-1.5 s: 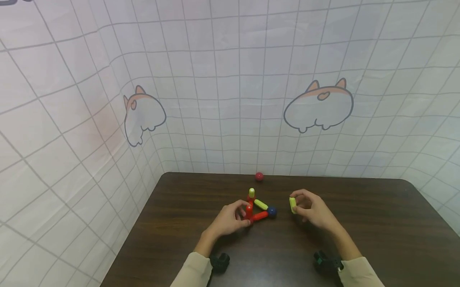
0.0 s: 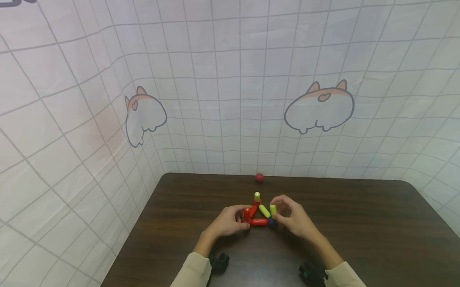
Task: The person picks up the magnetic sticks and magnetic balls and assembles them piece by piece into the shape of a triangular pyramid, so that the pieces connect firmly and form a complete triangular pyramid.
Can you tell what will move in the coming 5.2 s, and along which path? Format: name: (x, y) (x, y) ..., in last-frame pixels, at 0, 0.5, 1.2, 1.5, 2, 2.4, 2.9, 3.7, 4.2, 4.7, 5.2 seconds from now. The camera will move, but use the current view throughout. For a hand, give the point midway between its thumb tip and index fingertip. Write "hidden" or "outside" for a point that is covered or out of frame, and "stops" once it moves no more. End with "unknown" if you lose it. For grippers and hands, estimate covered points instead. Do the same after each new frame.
yellow-green magnetic stick: (273, 211) (272, 214) (271, 215) (271, 214) (270, 214) (269, 215) (268, 214) (268, 214) (265, 217) (261, 221) (258, 225)
right hand: (270, 207) (268, 209) (267, 210) (268, 208) (269, 212) (267, 213) (266, 213) (267, 214) (266, 220) (271, 207) (268, 210)

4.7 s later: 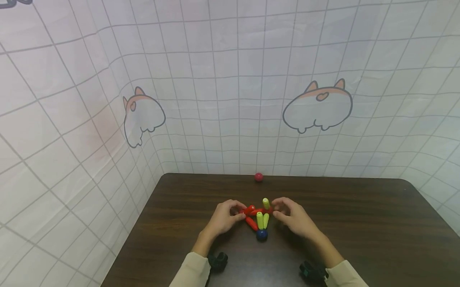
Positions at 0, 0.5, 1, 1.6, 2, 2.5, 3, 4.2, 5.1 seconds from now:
yellow-green magnetic stick: (260, 221) (258, 225) (253, 219) (252, 217) (252, 215) (251, 213) (251, 213) (245, 209) (243, 210)
right hand: (270, 207) (267, 210) (265, 212) (264, 213) (264, 213) (264, 212) (264, 212) (275, 205) (262, 177)

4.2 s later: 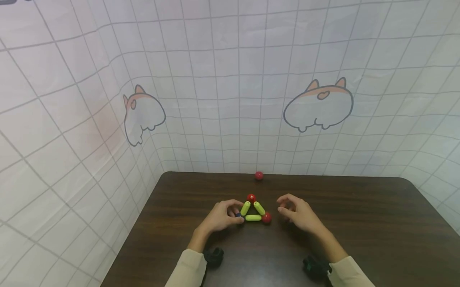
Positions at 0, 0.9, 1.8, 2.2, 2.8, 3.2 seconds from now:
red magnetic ball: (259, 175) (259, 175) (258, 176) (260, 180) (267, 186) (270, 190)
right hand: (276, 203) (263, 175) (255, 176) (256, 181) (263, 186) (265, 190)

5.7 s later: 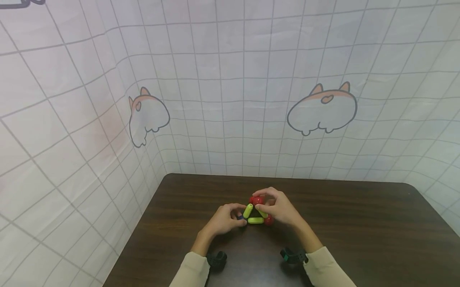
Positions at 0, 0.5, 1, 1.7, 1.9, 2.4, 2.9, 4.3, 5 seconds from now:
right hand: (253, 199) (252, 199) (252, 198) (253, 197) (253, 197) (253, 198) (262, 202) (268, 212) unknown

